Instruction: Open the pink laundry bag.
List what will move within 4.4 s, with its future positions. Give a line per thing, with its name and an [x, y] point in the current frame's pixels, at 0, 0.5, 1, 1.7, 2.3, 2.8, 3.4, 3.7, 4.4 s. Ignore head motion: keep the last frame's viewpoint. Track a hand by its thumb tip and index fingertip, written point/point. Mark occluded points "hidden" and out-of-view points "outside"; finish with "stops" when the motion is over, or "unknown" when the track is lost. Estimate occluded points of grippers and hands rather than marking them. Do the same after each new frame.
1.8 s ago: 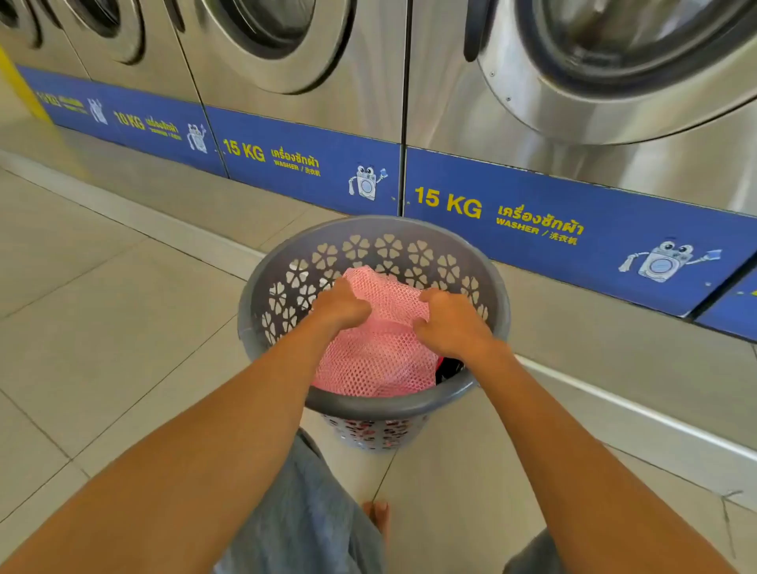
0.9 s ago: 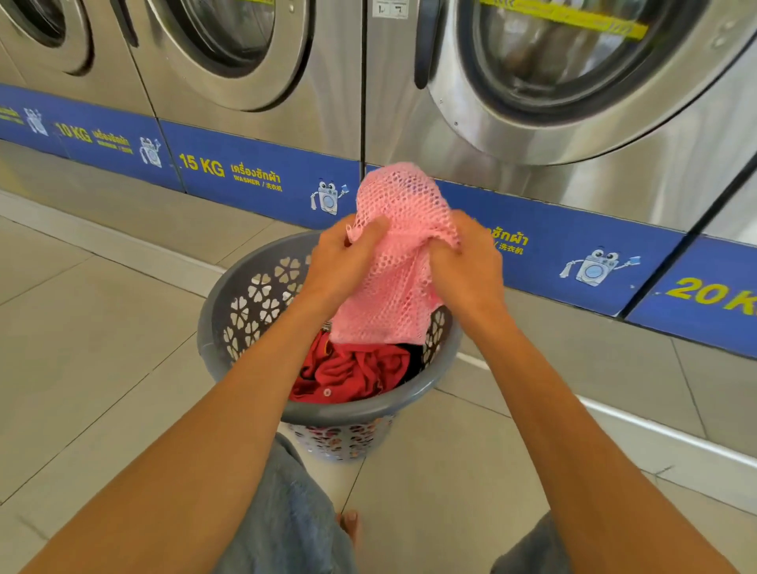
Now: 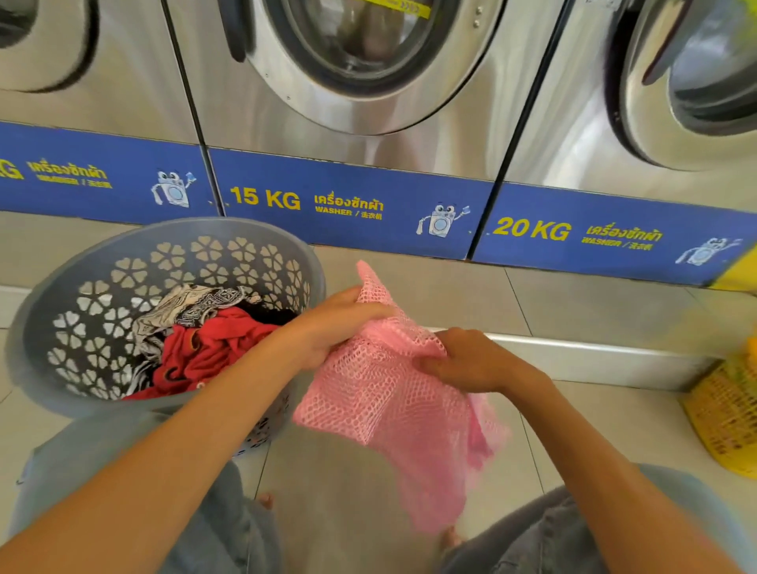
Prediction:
pink mesh laundry bag: [400, 396] [377, 410] [391, 420] [382, 426] [361, 376] [387, 408] [369, 358] [387, 357] [383, 407]
left hand: [395, 314]/[395, 305] [365, 348]/[370, 348] [366, 339]/[365, 336] [377, 345]/[375, 334] [320, 276]/[324, 255] [393, 371]/[402, 346] [338, 265]/[343, 266] [348, 273]/[354, 271] [373, 334]/[395, 308]
right hand: [414, 355]/[413, 360] [406, 374]/[415, 391] [410, 355]/[412, 339] [373, 353]/[378, 360] [420, 378]/[426, 384] [399, 353]/[401, 361] [440, 370]/[448, 382] [461, 415]/[460, 412] [443, 341]/[442, 358]

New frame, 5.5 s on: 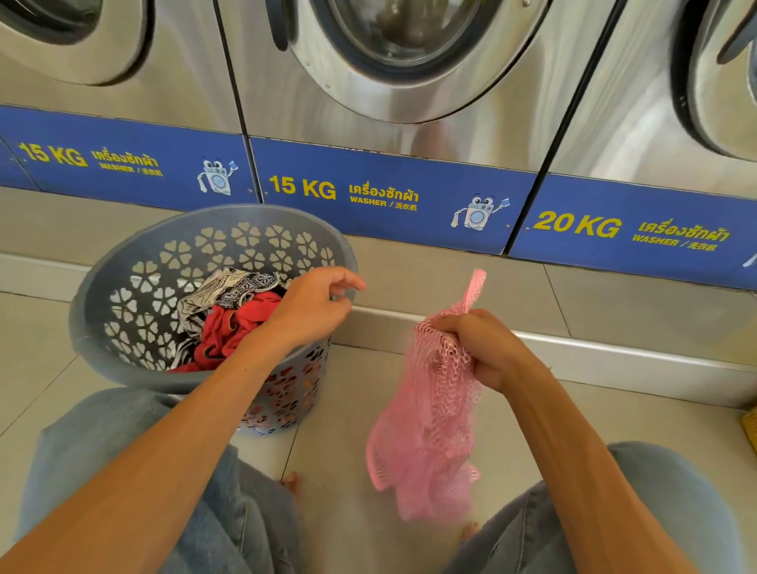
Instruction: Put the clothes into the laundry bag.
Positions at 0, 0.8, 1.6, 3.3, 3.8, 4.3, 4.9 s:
pink mesh laundry bag: [428, 414] [388, 380] [403, 386] hidden [478, 406] [458, 372] [418, 439]
plain red garment: [234, 328] [245, 333] [276, 302] hidden hidden [402, 367] [404, 419]
left hand: [337, 301]/[363, 285] [269, 356]/[263, 338] [282, 267]/[277, 263] unknown
right hand: [429, 330]/[423, 336] [399, 311]/[390, 307] [418, 312]/[410, 307] unknown

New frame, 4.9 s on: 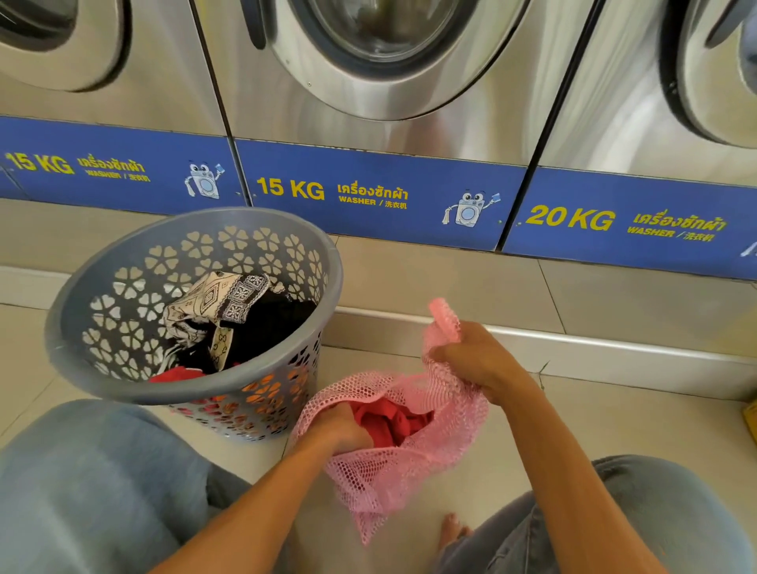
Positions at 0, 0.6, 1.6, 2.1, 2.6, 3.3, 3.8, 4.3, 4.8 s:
pink mesh laundry bag: [402, 444] [364, 427] [344, 405] [343, 416] [355, 412] [358, 410] [359, 408] [360, 404] [374, 398]
plain red garment: [388, 424] [348, 405] [331, 387] [330, 394] [340, 393] [343, 389] [346, 390] [345, 387] [361, 385]
black and cream patterned garment: [215, 301] [215, 301] [235, 299] [241, 273] [287, 315] [258, 302] [270, 314] [267, 334] [264, 289]
left hand: [371, 445]/[363, 419] [324, 298]/[329, 288] [223, 317]/[223, 295] [238, 258]/[240, 239] [280, 291]/[266, 291] [256, 274]/[250, 277] [277, 276]/[272, 276] [260, 323]/[257, 316] [260, 251]/[242, 229]
right hand: [434, 358]/[431, 338] [353, 340]/[362, 285] [343, 299]/[335, 308] [344, 317]/[340, 325] [369, 308]/[361, 304] [369, 296]/[362, 295] [373, 298]/[366, 296] [369, 297]/[362, 295] [389, 287]/[379, 285]

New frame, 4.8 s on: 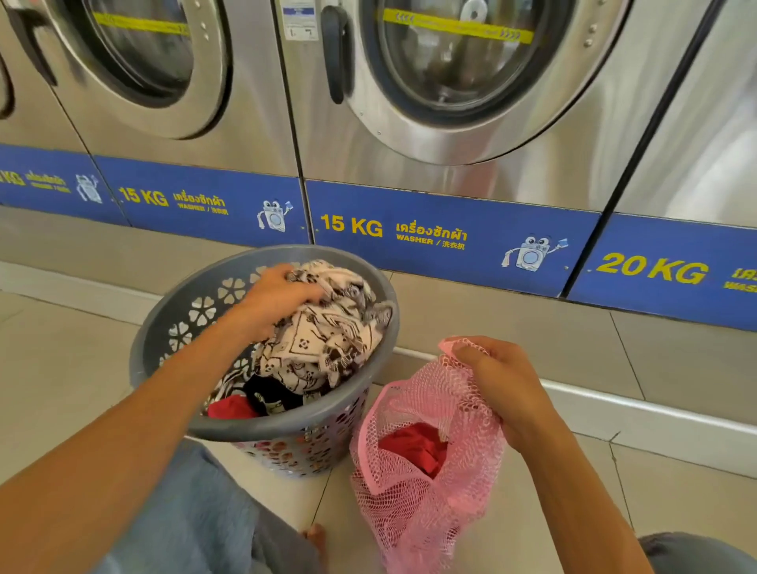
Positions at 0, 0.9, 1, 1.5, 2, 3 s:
pink mesh laundry bag: [428, 464] [494, 494] [491, 491] [504, 510] [455, 517] [432, 481]
plain red garment: [415, 447] [432, 461] [434, 463] [444, 471] [421, 556] [405, 517]
black and cream patterned garment: [322, 329] [432, 494] [436, 475] [473, 468] [451, 470] [420, 447]
black garment with beige band: [272, 395] [272, 395] [272, 395] [272, 395] [272, 395] [326, 377]
left hand: [323, 294]/[307, 271] [450, 414]/[456, 413] [445, 388]/[459, 398] [454, 441]/[452, 440] [465, 353]/[471, 343] [330, 379]/[319, 372]
right hand: [450, 343]/[440, 340] [467, 398]/[452, 373] [482, 405]/[462, 382] [566, 391]/[571, 347] [492, 399]/[506, 345] [431, 368]/[430, 343]

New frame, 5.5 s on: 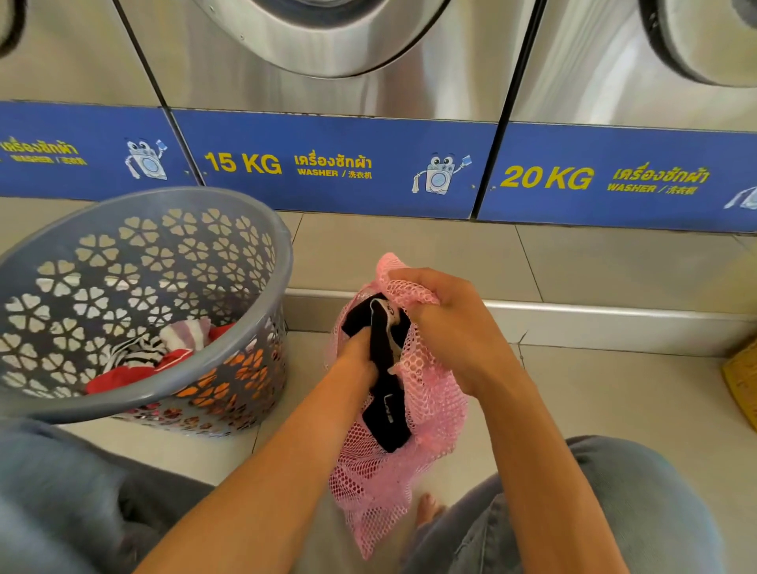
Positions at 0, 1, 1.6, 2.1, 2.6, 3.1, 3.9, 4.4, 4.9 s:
pink mesh laundry bag: [402, 438] [355, 441] [329, 448] [307, 445] [287, 429] [291, 422] [307, 440] [317, 444] [315, 440]
black garment with beige band: [383, 373] [358, 379] [305, 396] [262, 393] [260, 441] [258, 403] [262, 382] [285, 388] [278, 395]
red garment with beige trim: [132, 375] [132, 375] [132, 375] [132, 375] [137, 376] [134, 363] [48, 175] [236, 331] [234, 335]
left hand: [387, 326]/[388, 333] [305, 409]/[285, 406] [311, 416]/[315, 356] [233, 287]/[241, 274] [175, 386]/[172, 366] [167, 369]/[158, 365] [88, 100]/[134, 115] [259, 288]/[271, 293] [260, 299]/[262, 291]
right hand: [422, 308]/[391, 267] [442, 291]/[425, 264] [365, 291]/[357, 248] [301, 298]/[283, 251] [252, 287]/[261, 252] [266, 283]/[293, 248] [293, 291]/[322, 245] [322, 285]/[342, 249] [321, 283]/[338, 253]

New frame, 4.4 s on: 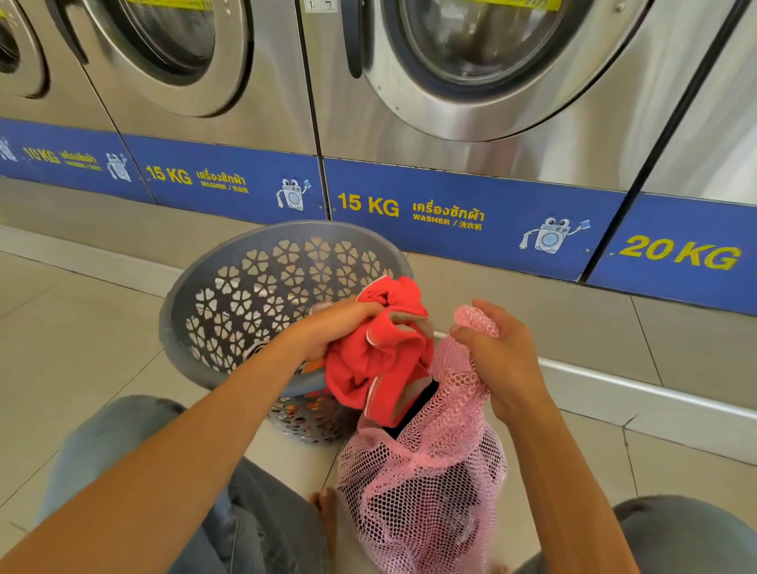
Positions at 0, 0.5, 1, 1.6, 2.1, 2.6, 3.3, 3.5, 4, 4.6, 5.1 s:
pink mesh laundry bag: [426, 473] [423, 468] [430, 462] [434, 468] [438, 488] [522, 497] [489, 484] [491, 477] [487, 480] [479, 495] [445, 482]
black garment with beige band: [414, 412] [407, 416] [416, 402] [427, 410] hidden hidden hidden [464, 444] [457, 397] [469, 425] [429, 428]
red garment with beige trim: [378, 352] [379, 355] [400, 300] [386, 364] hidden hidden [480, 419] [482, 392] [511, 426] hidden hidden
left hand: [391, 317]/[398, 324] [392, 327]/[392, 321] [394, 288]/[397, 272] [412, 336]/[407, 321] unknown
right hand: [451, 325]/[470, 296] [450, 324]/[466, 298] [469, 324]/[474, 308] [479, 328]/[483, 309] [508, 330]/[504, 312] [552, 371]/[525, 336] [577, 401]/[527, 369] [568, 384]/[528, 343] [600, 362]/[575, 320] [564, 349]/[544, 312] [475, 334]/[471, 313]

